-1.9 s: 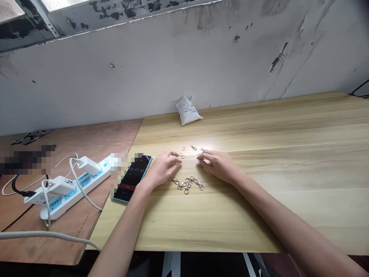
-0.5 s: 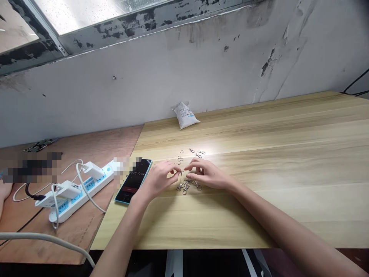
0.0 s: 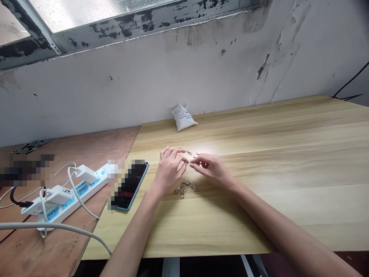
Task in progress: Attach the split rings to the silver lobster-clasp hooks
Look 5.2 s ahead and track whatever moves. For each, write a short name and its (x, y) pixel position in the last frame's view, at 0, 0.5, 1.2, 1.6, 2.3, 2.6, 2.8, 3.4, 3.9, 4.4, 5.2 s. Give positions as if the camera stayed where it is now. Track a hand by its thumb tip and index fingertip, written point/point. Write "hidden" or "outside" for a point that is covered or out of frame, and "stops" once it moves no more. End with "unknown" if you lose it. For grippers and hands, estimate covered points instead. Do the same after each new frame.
silver lobster-clasp hook: (179, 190) (179, 190) (179, 190) (179, 190) (179, 190) (179, 190) (181, 188) (189, 165) (187, 171) (187, 174) (185, 177)
left hand: (186, 162)/(187, 163) (182, 159)/(185, 159) (185, 163)/(188, 164) (184, 165)/(186, 167) (171, 170)/(175, 170) (176, 194)/(179, 193) (177, 189)/(178, 193) (186, 167)/(191, 166) (185, 171)/(188, 174) (186, 175)/(187, 180) (184, 178)/(185, 182)
right hand: (190, 166)/(191, 166) (190, 165)/(191, 171) (198, 157)/(196, 159) (191, 171)/(183, 174) (198, 165)/(197, 167) (197, 166)/(196, 167) (196, 167)/(195, 167) (189, 169)/(188, 179) (188, 173)/(187, 177) stops

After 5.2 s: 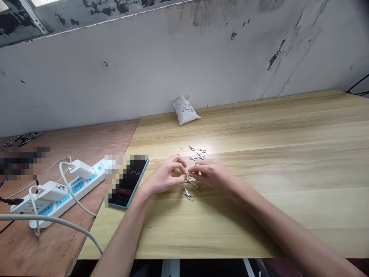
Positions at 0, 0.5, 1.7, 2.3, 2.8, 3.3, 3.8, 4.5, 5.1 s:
silver lobster-clasp hook: (187, 174) (194, 165) (193, 159) hidden hidden hidden hidden hidden hidden
silver lobster-clasp hook: hidden (186, 182) (186, 182) (186, 182) (186, 182) (188, 185) (190, 179) (191, 164) (187, 157)
left hand: (187, 176)/(187, 180) (186, 165)/(188, 168) (177, 165)/(178, 168) (186, 157)/(186, 148) (183, 178)/(187, 174) (189, 185)/(188, 187) (191, 181)/(192, 180) (191, 165)/(190, 167) (188, 158)/(187, 161)
right hand: (190, 173)/(188, 175) (191, 164)/(192, 172) (197, 162)/(197, 164) (189, 158)/(185, 147) (195, 149)/(189, 146) (196, 153)/(190, 151) (195, 154)/(191, 153) (199, 157)/(190, 154) (189, 158)/(187, 162)

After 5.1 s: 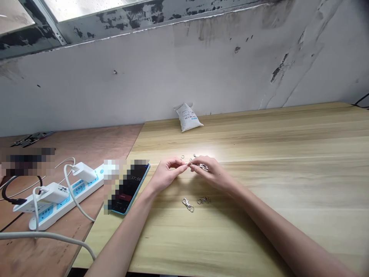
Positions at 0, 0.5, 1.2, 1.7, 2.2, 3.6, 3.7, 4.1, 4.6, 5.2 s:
right hand: (191, 166)/(188, 169) (190, 171)/(186, 173) (190, 168)/(190, 172) (191, 165)/(191, 169) (191, 165)/(186, 170) (186, 170)/(186, 175) (185, 170)/(186, 174) (189, 166)/(190, 177) (191, 160)/(195, 174) (193, 161)/(194, 170)

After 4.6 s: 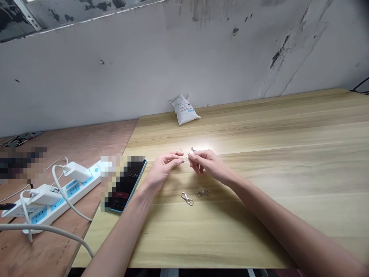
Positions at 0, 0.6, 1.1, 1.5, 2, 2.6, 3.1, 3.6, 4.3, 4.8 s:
silver lobster-clasp hook: (188, 157) (188, 158) (188, 163) (187, 158) (189, 167) (194, 161) hidden hidden hidden hidden
silver lobster-clasp hook: (186, 199) (186, 199) (186, 199) (186, 199) (186, 199) (189, 199) (189, 166) (191, 161) (184, 158) (185, 157)
left hand: (184, 159)/(185, 162) (182, 160)/(184, 160) (183, 161)/(184, 164) (183, 161)/(184, 163) (178, 158)/(180, 159) (189, 202)/(195, 199) (190, 166)/(187, 167) (192, 157)/(191, 159) (181, 156)/(183, 156) (181, 155)/(184, 156)
right hand: (188, 154)/(193, 168) (191, 155)/(192, 164) (185, 165)/(190, 162) (188, 161)/(190, 166) (186, 165)/(196, 176) (195, 157)/(198, 159) (189, 168)/(184, 163) (192, 157)/(189, 160) (193, 162)/(190, 165) (189, 159)/(186, 164)

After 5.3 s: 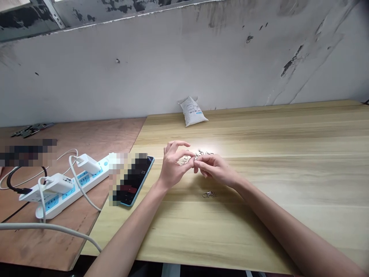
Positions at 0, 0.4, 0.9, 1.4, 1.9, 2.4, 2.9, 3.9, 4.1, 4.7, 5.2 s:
silver lobster-clasp hook: (208, 194) (208, 194) (208, 194) (209, 192) (206, 167) (196, 156) (196, 158) (195, 155) (196, 157) (196, 163) (195, 158)
left hand: (193, 156)/(194, 158) (194, 158)/(194, 161) (184, 160)/(185, 162) (216, 197)/(216, 195) (204, 167)/(207, 170) (197, 157)/(198, 158) (195, 157)/(197, 157) (195, 157)/(194, 158) (195, 158)/(196, 159) (196, 162)/(196, 164) (193, 159)/(194, 161)
right hand: (195, 161)/(196, 171) (203, 156)/(197, 155) (205, 154)/(199, 155) (209, 153)/(203, 154) (209, 153)/(203, 154) (197, 159)/(192, 155) (198, 157)/(194, 164) (197, 156)/(195, 164) (197, 156)/(196, 165) (196, 159)/(195, 169) (196, 161)/(195, 166)

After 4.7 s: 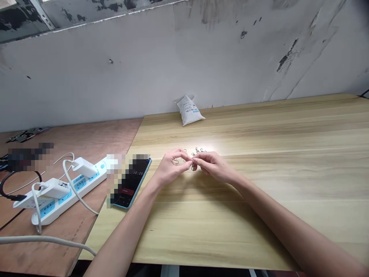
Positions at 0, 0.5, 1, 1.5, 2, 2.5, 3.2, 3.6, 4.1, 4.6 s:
left hand: (193, 162)/(194, 164) (190, 159)/(191, 161) (190, 163)/(191, 164) (191, 164)/(192, 166) (190, 158)/(190, 160) (191, 159)/(191, 160) (190, 159)/(190, 160) stops
right hand: (193, 159)/(193, 168) (192, 161)/(192, 166) (192, 160)/(192, 162) (196, 154)/(195, 154) (192, 160)/(192, 167) (191, 161)/(194, 170) (195, 158)/(195, 163) (194, 161)/(192, 165) (195, 161)/(193, 159) (195, 161)/(198, 168)

